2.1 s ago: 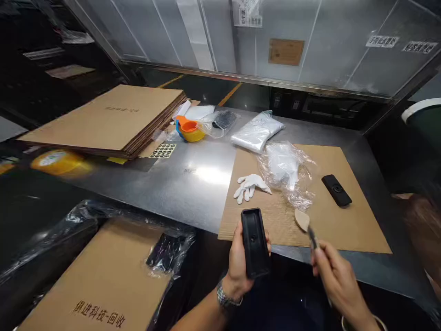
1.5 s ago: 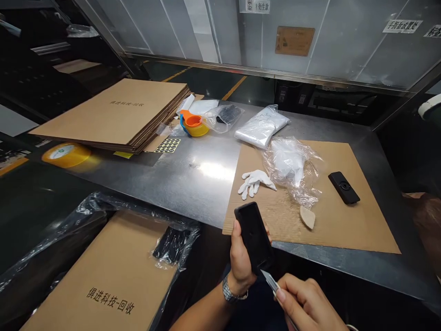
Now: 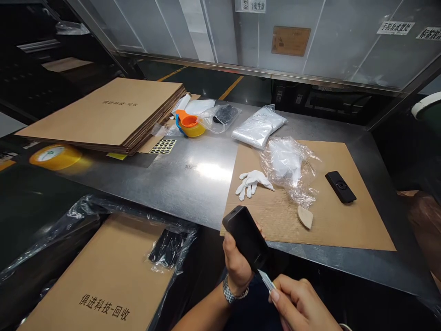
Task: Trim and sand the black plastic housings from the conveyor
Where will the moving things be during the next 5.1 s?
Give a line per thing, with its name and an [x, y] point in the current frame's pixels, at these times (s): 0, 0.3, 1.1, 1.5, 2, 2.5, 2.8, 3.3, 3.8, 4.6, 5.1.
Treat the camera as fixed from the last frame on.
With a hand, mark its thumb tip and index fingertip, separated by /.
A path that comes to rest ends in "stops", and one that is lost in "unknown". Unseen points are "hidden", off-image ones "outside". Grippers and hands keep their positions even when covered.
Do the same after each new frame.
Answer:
black plastic housing: [246, 238] [235, 238] [229, 242] [236, 237] [249, 238] [251, 239] [250, 239] [252, 240] [259, 241] [262, 243] [260, 238]
white utility knife: [278, 298] [276, 289] [269, 290] [275, 288] [307, 285] [309, 287] [310, 289] [311, 287] [311, 285] [303, 285] [295, 306]
left hand: [227, 231]/[249, 221] [211, 238]/[228, 212] [207, 248]/[215, 217] [218, 236]/[234, 217] [233, 219]/[257, 222] [235, 221]/[259, 224] [234, 221]/[260, 225] [238, 221]/[262, 228] [249, 217]/[269, 232] [254, 219]/[271, 236] [248, 214]/[270, 226]
right hand: [267, 291]/[276, 317] [282, 290]/[270, 272] [280, 289]/[267, 274] [282, 290]/[272, 267] [294, 284]/[285, 259] [295, 285]/[285, 262] [294, 285]/[284, 262] [295, 281]/[285, 259] [299, 282]/[287, 262] [295, 282]/[295, 290] [282, 282]/[281, 312]

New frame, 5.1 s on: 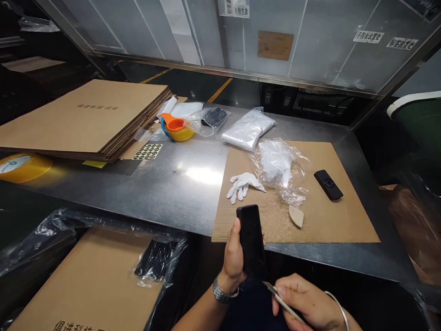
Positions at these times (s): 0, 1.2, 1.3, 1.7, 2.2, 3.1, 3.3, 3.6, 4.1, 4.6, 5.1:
black plastic housing: [251, 241] [273, 264] [275, 274] [278, 280] [271, 268] [270, 271] [270, 270] [270, 269] [264, 249] [263, 215] [268, 216]
white utility knife: [286, 306] [284, 263] [296, 250] [308, 226] [323, 218] [325, 215] stops
left hand: [238, 217]/[261, 228] [269, 236]/[281, 255] [271, 239]/[288, 267] [273, 243]/[293, 279] [266, 236]/[286, 265] [265, 239]/[287, 268] [265, 237]/[289, 266] [265, 236]/[288, 260] [255, 222]/[272, 236] [263, 205]/[260, 196] [258, 209]/[256, 197]
right hand: [275, 283]/[274, 314] [273, 265]/[282, 274] [279, 252]/[279, 248] [293, 224]/[293, 235] [314, 228]/[312, 224] [292, 226]/[286, 231] [290, 234]/[285, 231] [281, 233]/[280, 241] [277, 214]/[271, 221] [290, 182]/[287, 185] [280, 174]/[281, 170]

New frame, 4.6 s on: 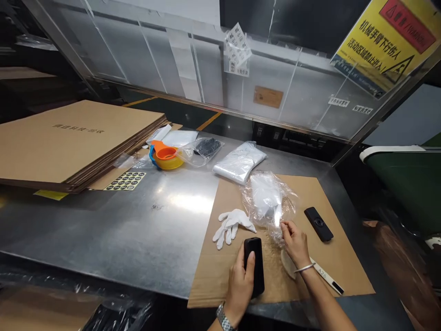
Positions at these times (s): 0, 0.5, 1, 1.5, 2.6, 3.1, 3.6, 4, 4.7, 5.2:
black plastic housing: [254, 267] [259, 265] [261, 261] hidden [259, 276] [259, 276] [259, 276] [259, 276] [276, 285] [261, 313]
small clear plastic bag: hidden hidden hidden hidden hidden [272, 211] [278, 214] [269, 227] [242, 261] [248, 267]
left hand: [255, 254]/[251, 240] [249, 255]/[246, 239] [262, 252]/[264, 240] [270, 245]/[275, 232] [269, 239]/[270, 233] [271, 232]/[276, 218] [282, 218]/[284, 220] [265, 228]/[266, 221] [231, 266]/[235, 263] [240, 284]/[246, 276]
right hand: [282, 224]/[279, 226] [271, 211]/[272, 206] [268, 219]/[269, 214] [269, 218]/[269, 213] [270, 211]/[270, 206] [276, 210]/[276, 207] [279, 213]/[278, 210] [275, 226]/[278, 231] [278, 292]/[272, 298] [271, 312]/[267, 321]

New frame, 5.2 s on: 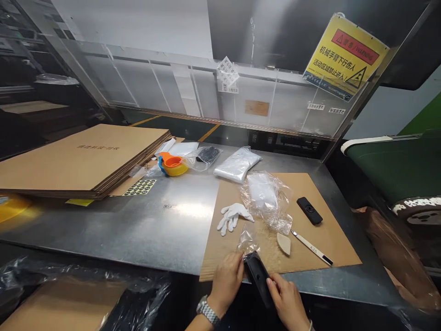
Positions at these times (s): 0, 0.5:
black plastic housing: [260, 279] [260, 269]
small clear plastic bag: [247, 246] [253, 259]
left hand: [241, 259]/[246, 253] [258, 280]/[266, 275]
right hand: [268, 278]/[267, 289] [274, 273]/[269, 269]

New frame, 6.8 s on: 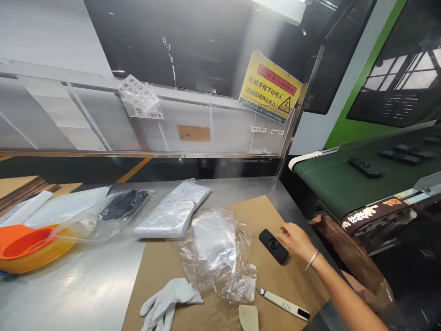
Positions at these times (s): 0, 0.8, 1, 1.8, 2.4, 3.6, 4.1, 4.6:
black plastic housing: [274, 246] [274, 261] outside outside outside outside outside outside
beige sanding block: [249, 318] [249, 318] [250, 321] outside outside outside outside outside
right hand: [278, 234]/[281, 234] [275, 257]/[266, 263] [265, 317]/outside outside/[250, 321] outside outside outside outside

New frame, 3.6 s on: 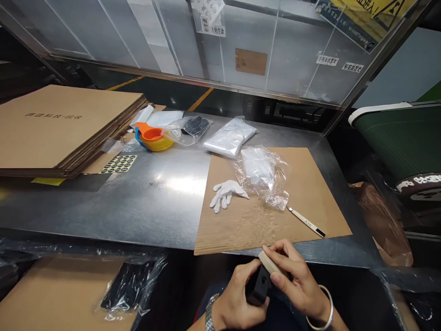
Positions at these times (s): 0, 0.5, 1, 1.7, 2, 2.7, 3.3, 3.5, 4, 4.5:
black plastic housing: [259, 286] [250, 280] [247, 272] [259, 284] [246, 262] [234, 254] [248, 263] [252, 260] [255, 267] [255, 267]
beige sanding block: [269, 264] [270, 247] [253, 271] [261, 250] [258, 255] [276, 242] [278, 221] stops
left hand: [271, 303]/[273, 279] [244, 238]/[268, 266] [256, 245]/[255, 242] [252, 251]/[267, 245] [241, 236]/[251, 230] [224, 232]/[234, 219] [254, 274]/[245, 237] [256, 271]/[248, 239] [252, 254]/[262, 253] [250, 245]/[274, 261]
right hand: [274, 276]/[263, 248] [268, 255]/[265, 234] [256, 286]/[245, 257] [264, 258]/[259, 237] [261, 265]/[255, 242] [277, 247]/[279, 232] [264, 261]/[259, 237] [255, 279]/[253, 245] [273, 240]/[265, 237] [270, 234]/[267, 248]

